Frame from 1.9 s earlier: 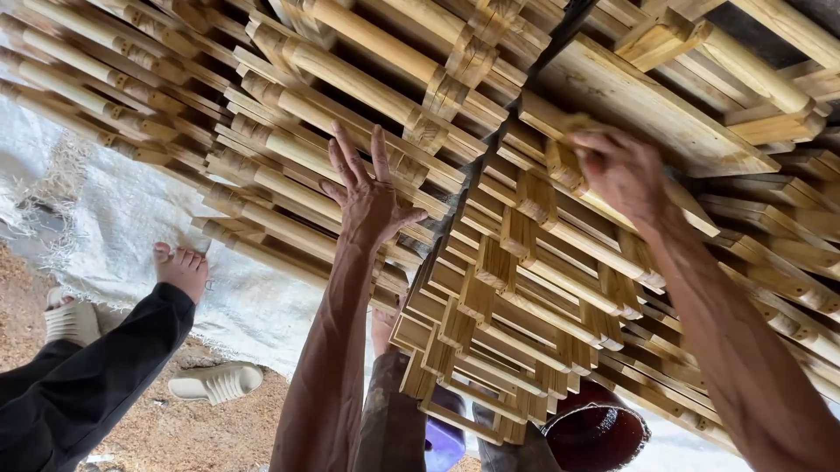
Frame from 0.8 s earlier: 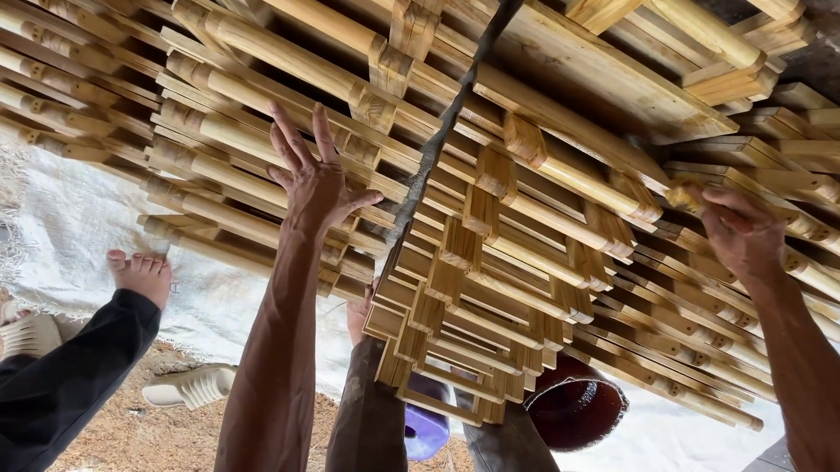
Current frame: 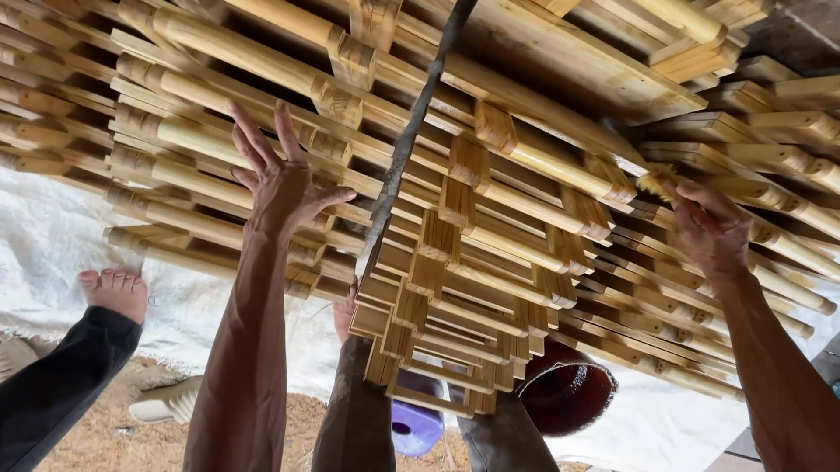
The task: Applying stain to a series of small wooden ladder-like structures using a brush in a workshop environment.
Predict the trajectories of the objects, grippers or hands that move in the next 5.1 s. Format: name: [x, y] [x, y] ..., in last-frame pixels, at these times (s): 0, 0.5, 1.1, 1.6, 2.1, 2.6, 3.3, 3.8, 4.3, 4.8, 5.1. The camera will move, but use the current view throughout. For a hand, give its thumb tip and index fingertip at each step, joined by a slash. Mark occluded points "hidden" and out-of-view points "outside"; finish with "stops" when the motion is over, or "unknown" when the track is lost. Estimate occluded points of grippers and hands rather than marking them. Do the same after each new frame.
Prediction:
paintbrush with red-orange handle: [689, 203] [661, 161] [600, 69] [555, 10] [615, 3] [647, 8] [730, 51] [815, 48] [803, 64] outside [772, 35]
left hand: [352, 194]/[273, 103] [368, 189]/[282, 96] [378, 146]/[281, 37] [359, 152]/[280, 55] [356, 152]/[280, 52] [356, 150]/[278, 50] [365, 153]/[275, 53] [368, 153]/[275, 52] [365, 156]/[275, 55] [360, 159]/[269, 55] [367, 153]/[274, 55]
right hand: [666, 191]/[668, 201] [646, 155]/[646, 156] [582, 61]/[585, 53] [546, 38]/[532, 10] [617, 37]/[613, 4] [639, 24]/[633, 2] [727, 35]/[744, 23] [808, 24]/[819, 11] [789, 47]/[807, 31] outside [755, 18]/[790, 7]

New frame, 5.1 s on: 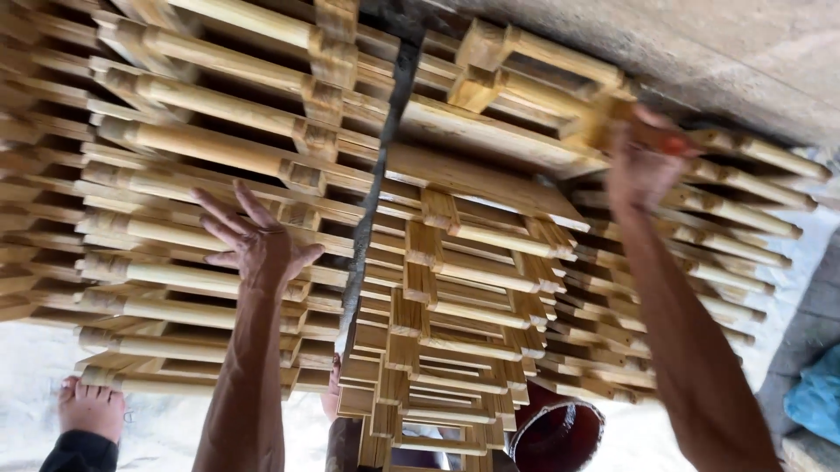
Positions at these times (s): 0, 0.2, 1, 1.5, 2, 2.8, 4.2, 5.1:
paintbrush with red-orange handle: [637, 128] [556, 103] [596, 144] [548, 165] [474, 156] [454, 152] [459, 121] [469, 132]
wooden board with ladder-like rung handle: [518, 121] [518, 121] [508, 153] [497, 182] stops
right hand: [622, 116]/[643, 109] [562, 95]/[546, 92] [577, 148]/[570, 138] [531, 188]/[519, 180] [476, 170]/[462, 169] [463, 155]/[461, 158] [446, 133]/[442, 115] [461, 148]/[457, 131]

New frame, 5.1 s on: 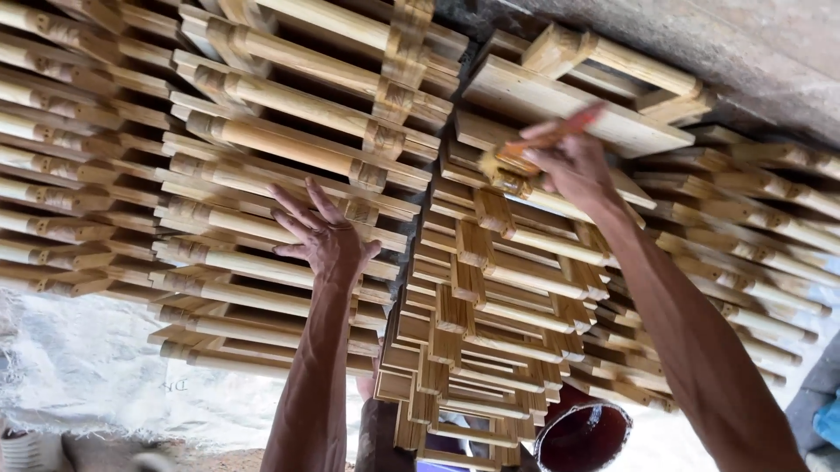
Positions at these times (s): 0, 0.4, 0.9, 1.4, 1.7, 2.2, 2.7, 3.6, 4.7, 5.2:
paintbrush with red-orange handle: [538, 140] [538, 140] [531, 159] [522, 144] [494, 161] [553, 169] [516, 155] [671, 213] [680, 187] [666, 175]
left hand: [373, 242]/[305, 180] [373, 242]/[305, 180] [373, 245]/[306, 182] [373, 243]/[307, 182] [372, 243]/[306, 181] [371, 246]/[306, 181] [368, 242]/[305, 179] [381, 247]/[303, 181] [359, 241]/[304, 173] [356, 245]/[304, 178]
right hand: [529, 157]/[526, 138] [533, 153]/[530, 134] [538, 156]/[528, 151] [526, 157]/[521, 154] [503, 163]/[486, 168] [544, 170]/[552, 175] [504, 155]/[499, 151] [668, 207]/[663, 200] [664, 206]/[661, 202] [651, 193]/[650, 191]

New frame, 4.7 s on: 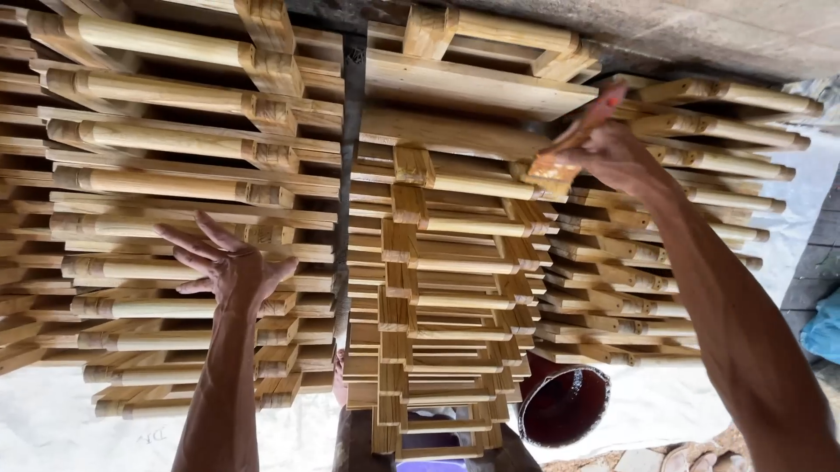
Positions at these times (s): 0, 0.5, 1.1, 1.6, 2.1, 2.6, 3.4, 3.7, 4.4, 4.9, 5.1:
paintbrush with red-orange handle: [575, 142] [565, 132] [537, 157] [566, 167] [547, 175] [537, 138] [408, 150] [425, 147] [574, 165] [597, 167] [577, 156]
left hand: [282, 260]/[194, 205] [280, 265]/[196, 211] [286, 266]/[196, 211] [285, 266]/[196, 211] [289, 264]/[194, 208] [286, 264]/[195, 208] [289, 265]/[194, 214] [292, 266]/[198, 215] [302, 264]/[189, 217] [297, 263]/[178, 215] [298, 265]/[192, 209]
right hand: [563, 164]/[563, 160] [554, 153]/[554, 150] [521, 172]/[509, 177] [552, 180]/[545, 185] [522, 180]/[519, 174] [528, 158]/[529, 156] [407, 163]/[417, 153] [416, 152]/[424, 150] [579, 164]/[572, 163] [594, 164]/[582, 159] [559, 157]/[549, 155]

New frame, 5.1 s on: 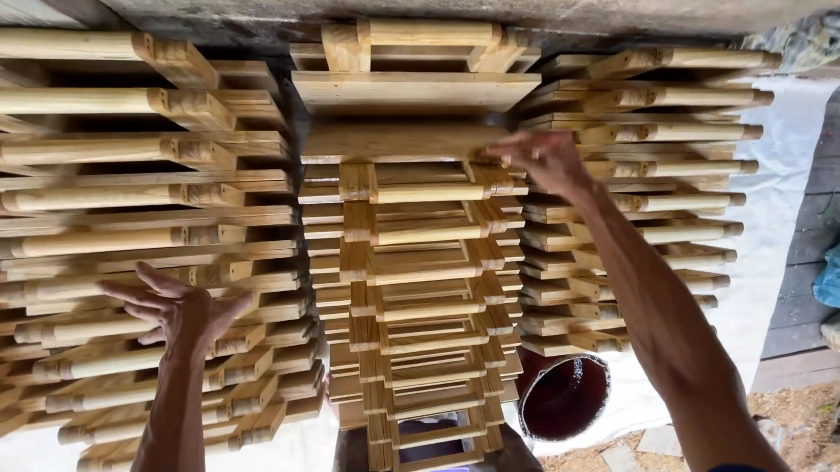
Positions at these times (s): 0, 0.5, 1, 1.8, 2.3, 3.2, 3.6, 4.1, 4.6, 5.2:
paintbrush with red-orange handle: [522, 148] [484, 128] [505, 123] [503, 137] [495, 179] [540, 164] [516, 157] [357, 202] [420, 190] [429, 193]
right hand: [504, 151]/[494, 150] [487, 151]/[494, 147] [498, 141]/[496, 140] [488, 142]/[485, 147] [493, 181]/[471, 185] [548, 155]/[532, 160] [506, 157]/[494, 158] [357, 208]/[351, 203] [418, 192]/[395, 171] [431, 197]/[412, 207]

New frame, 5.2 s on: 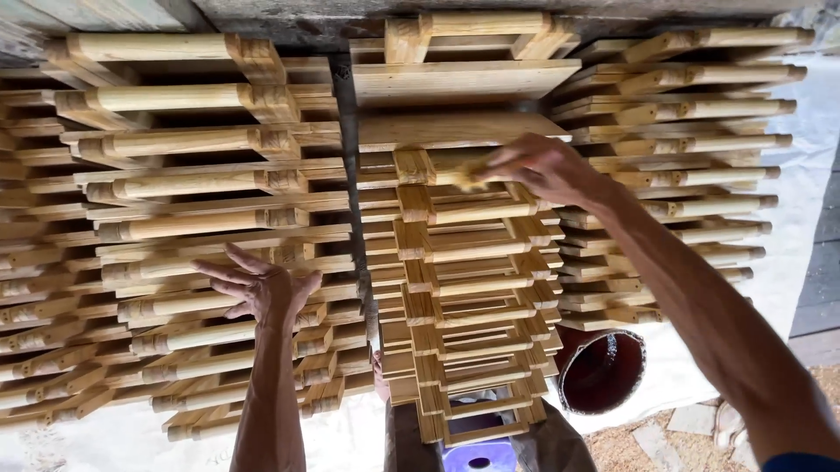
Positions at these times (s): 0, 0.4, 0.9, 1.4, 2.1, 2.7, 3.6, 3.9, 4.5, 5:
paintbrush with red-orange handle: [492, 170] [589, 173] [520, 180] [680, 350] [605, 368] [608, 379] [580, 193] [424, 97] [410, 95] [401, 75]
left hand: [313, 277]/[223, 240] [312, 274]/[222, 236] [312, 279]/[218, 238] [319, 250]/[209, 239] [311, 264]/[232, 262] [313, 264]/[205, 249] [269, 208]/[211, 187] stops
right hand: [493, 174]/[476, 184] [566, 168]/[565, 157] [516, 196]/[515, 177] [660, 336]/[675, 323] [593, 356]/[604, 350] [605, 380]/[609, 366] [553, 190]/[579, 171] [420, 90]/[396, 74] [392, 140]/[381, 77] [394, 71]/[371, 73]

